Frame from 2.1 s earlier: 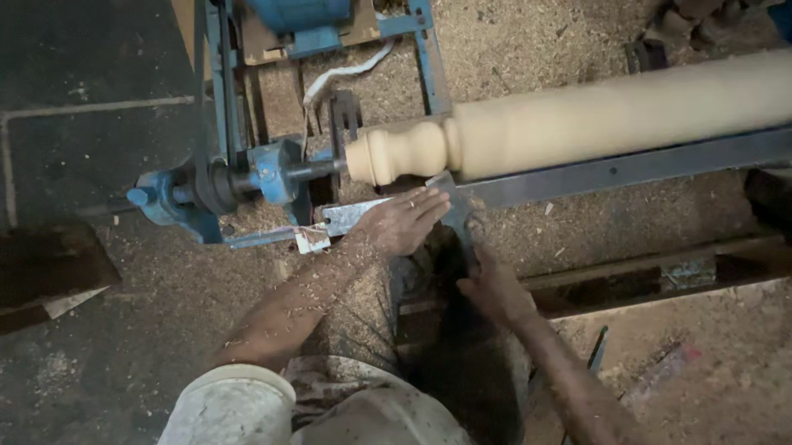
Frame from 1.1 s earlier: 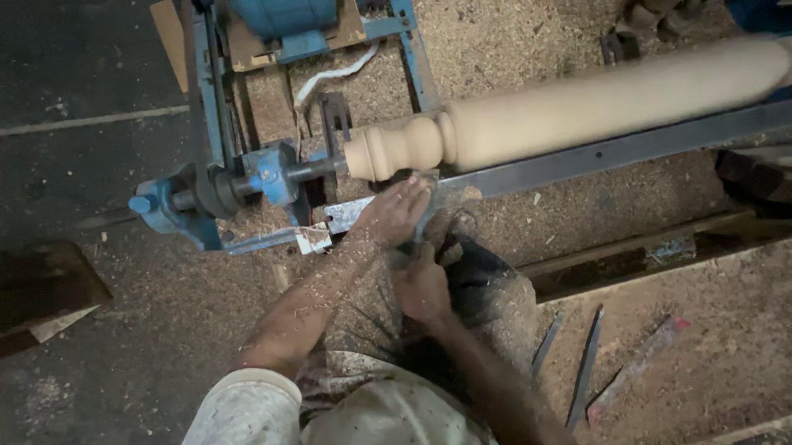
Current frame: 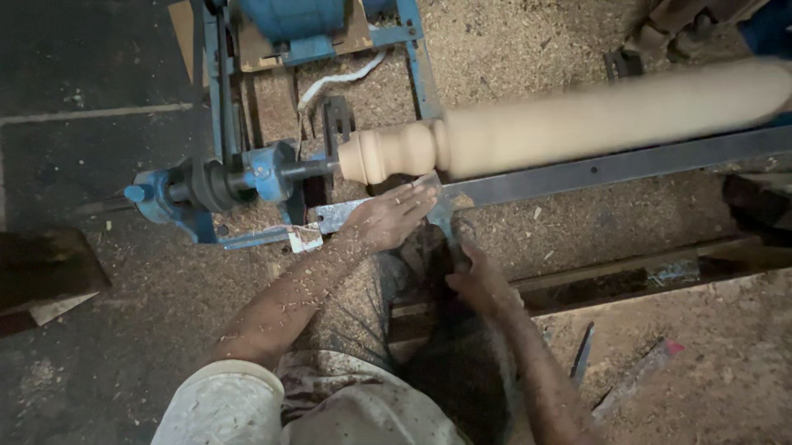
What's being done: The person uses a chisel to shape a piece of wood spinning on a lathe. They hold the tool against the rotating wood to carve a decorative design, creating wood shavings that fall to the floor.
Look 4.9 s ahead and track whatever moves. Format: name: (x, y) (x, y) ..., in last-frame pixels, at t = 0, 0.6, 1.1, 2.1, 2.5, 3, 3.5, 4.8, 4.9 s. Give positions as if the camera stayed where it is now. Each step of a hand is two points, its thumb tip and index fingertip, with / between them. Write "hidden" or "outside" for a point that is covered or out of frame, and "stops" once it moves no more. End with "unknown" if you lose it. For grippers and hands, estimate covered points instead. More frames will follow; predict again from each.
wide flat chisel with wooden handle: (450, 235) (469, 227) (429, 234) (505, 253) (644, 395) (639, 408) stops
long dark narrow chisel: (578, 368) (578, 368) (578, 368) (578, 368) (578, 368) (578, 368) outside (423, 297) (423, 293)
left hand: (410, 221)/(431, 196) (414, 226)/(436, 202) (414, 221)/(417, 203) (417, 166)/(411, 145) (447, 164)/(427, 126) (380, 246)/(381, 215) (386, 280)/(385, 255) (414, 282)/(426, 265) (407, 255)/(436, 238)
right hand: (453, 282)/(458, 238) (477, 271)/(477, 232) (421, 276)/(440, 245) (485, 302)/(496, 288) (611, 398)/(611, 404) (506, 409)/(505, 406) (571, 406)/(569, 398) (433, 320)/(428, 309) (431, 313)/(426, 300)

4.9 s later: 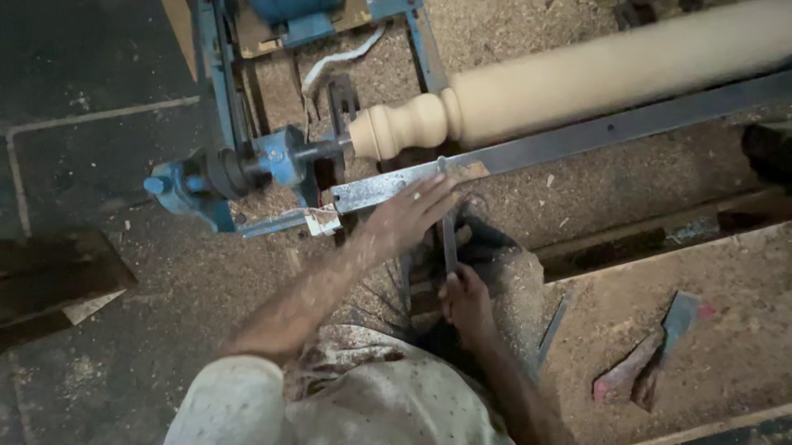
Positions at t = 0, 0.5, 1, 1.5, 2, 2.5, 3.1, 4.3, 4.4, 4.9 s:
long dark narrow chisel: (449, 237) (448, 226) (456, 223) (441, 224) (451, 222) (459, 222) (442, 224) (453, 220) (455, 221) (442, 224)
left hand: (424, 216)/(451, 196) (433, 200)/(452, 180) (435, 196)/(450, 176) (429, 198)/(449, 177) (435, 196)/(453, 174) (431, 196)/(444, 175) (434, 193)/(444, 175) (433, 187)/(441, 172) (431, 191)/(437, 173) (430, 197)/(441, 176)
right hand: (451, 274)/(445, 263) (452, 267)/(458, 244) (470, 261)/(471, 236) (439, 268)/(447, 245) (459, 266)/(462, 241) (468, 260)/(468, 234) (440, 266)/(447, 242) (464, 259)/(462, 233) (465, 258)/(464, 231) (443, 266)/(449, 241)

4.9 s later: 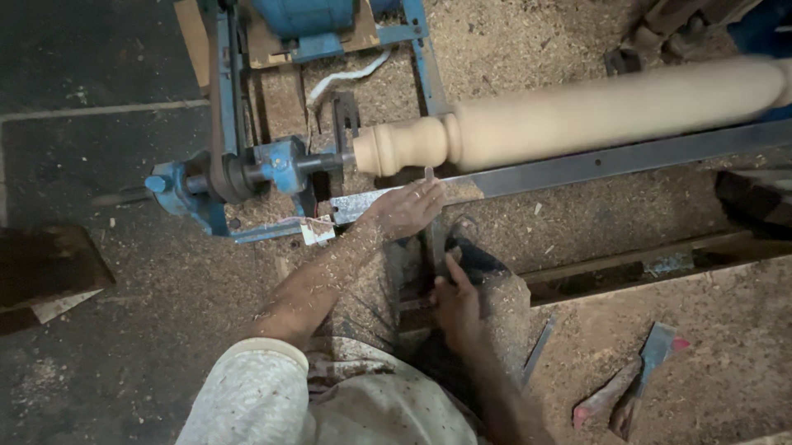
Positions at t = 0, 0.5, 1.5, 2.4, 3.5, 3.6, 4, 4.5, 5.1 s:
long dark narrow chisel: (437, 240) (437, 240) (447, 232) (443, 234) (434, 235) (437, 236) (452, 231) (440, 234) (432, 234)
right hand: (438, 281)/(444, 257) (440, 280)/(446, 253) (462, 268)/(462, 244) (453, 280)/(455, 256) (432, 277)/(436, 256) (439, 279)/(441, 257) (468, 269)/(466, 243) (444, 275)/(446, 254) (430, 275)/(434, 253)

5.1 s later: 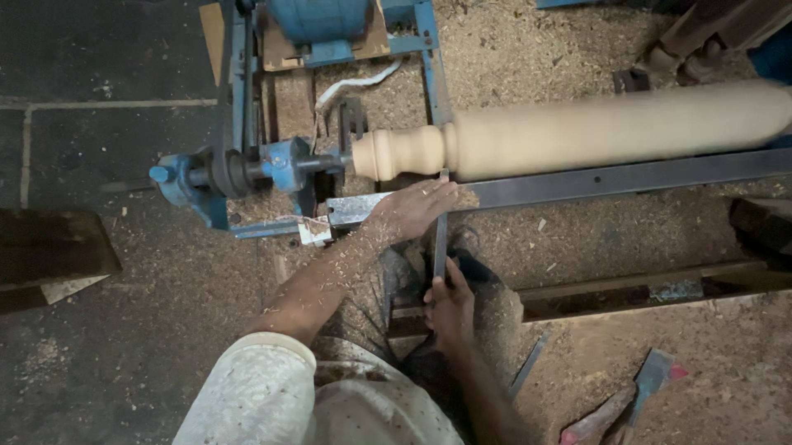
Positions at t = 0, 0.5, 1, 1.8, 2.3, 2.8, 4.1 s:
long dark narrow chisel: (441, 241) (450, 239) (453, 239) (454, 232) (457, 227) (447, 237) (428, 244)
left hand: (431, 209)/(454, 192) (432, 217)/(449, 196) (435, 216)/(445, 192) (428, 215)/(438, 190) (427, 217)/(442, 195) (422, 215)/(439, 197) (417, 220)/(437, 199)
right hand: (436, 282)/(442, 260) (454, 284)/(455, 262) (463, 278)/(465, 255) (471, 266)/(466, 242) (483, 262)/(475, 239) (459, 276)/(460, 253) (423, 284)/(431, 263)

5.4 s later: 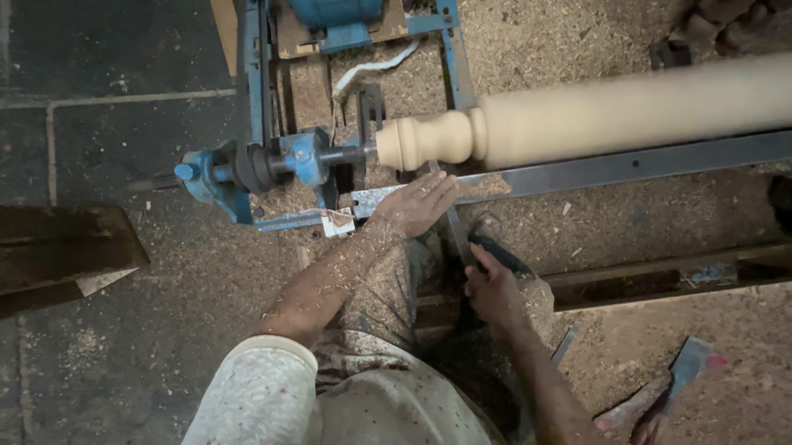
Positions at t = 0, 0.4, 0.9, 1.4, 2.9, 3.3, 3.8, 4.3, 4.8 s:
long dark narrow chisel: (457, 230) (466, 227) (480, 221) (611, 365) (572, 395) stops
slim steel chisel: (562, 349) (562, 349) (562, 349) (562, 349) (436, 227) (437, 220) (446, 224) (458, 217) (458, 205)
left hand: (437, 209)/(455, 185) (440, 208)/(459, 186) (451, 210)/(456, 180) (431, 221)/(401, 181) (420, 217)/(447, 196) (418, 215)/(447, 194) (421, 218)/(449, 196) (424, 216)/(449, 192) (417, 216)/(441, 190)
right hand: (467, 270)/(469, 246) (479, 266)/(477, 243) (507, 252)/(495, 226) (583, 380)/(582, 373) (459, 268)/(460, 245) (458, 264)/(457, 240) (461, 265)/(459, 242) (480, 250)/(475, 241) (478, 241)/(476, 223)

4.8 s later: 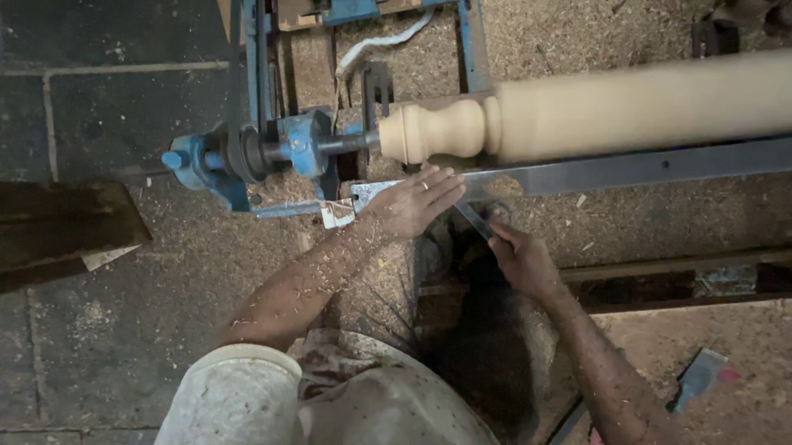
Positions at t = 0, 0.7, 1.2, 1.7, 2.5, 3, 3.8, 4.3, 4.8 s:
slim steel chisel: (473, 219) (464, 227) (454, 231) (441, 231) (407, 235) (401, 232) stops
left hand: (428, 208)/(455, 182) (434, 214)/(454, 189) (423, 214)/(448, 189) (427, 214)/(442, 188) (398, 210)/(415, 189) (404, 212)/(413, 187) stops
right hand: (492, 239)/(491, 219) (477, 252)/(480, 236) (461, 259)/(470, 244) (437, 262)/(447, 244) (394, 266)/(408, 237) (383, 262)/(409, 239) (379, 262)/(403, 236) stops

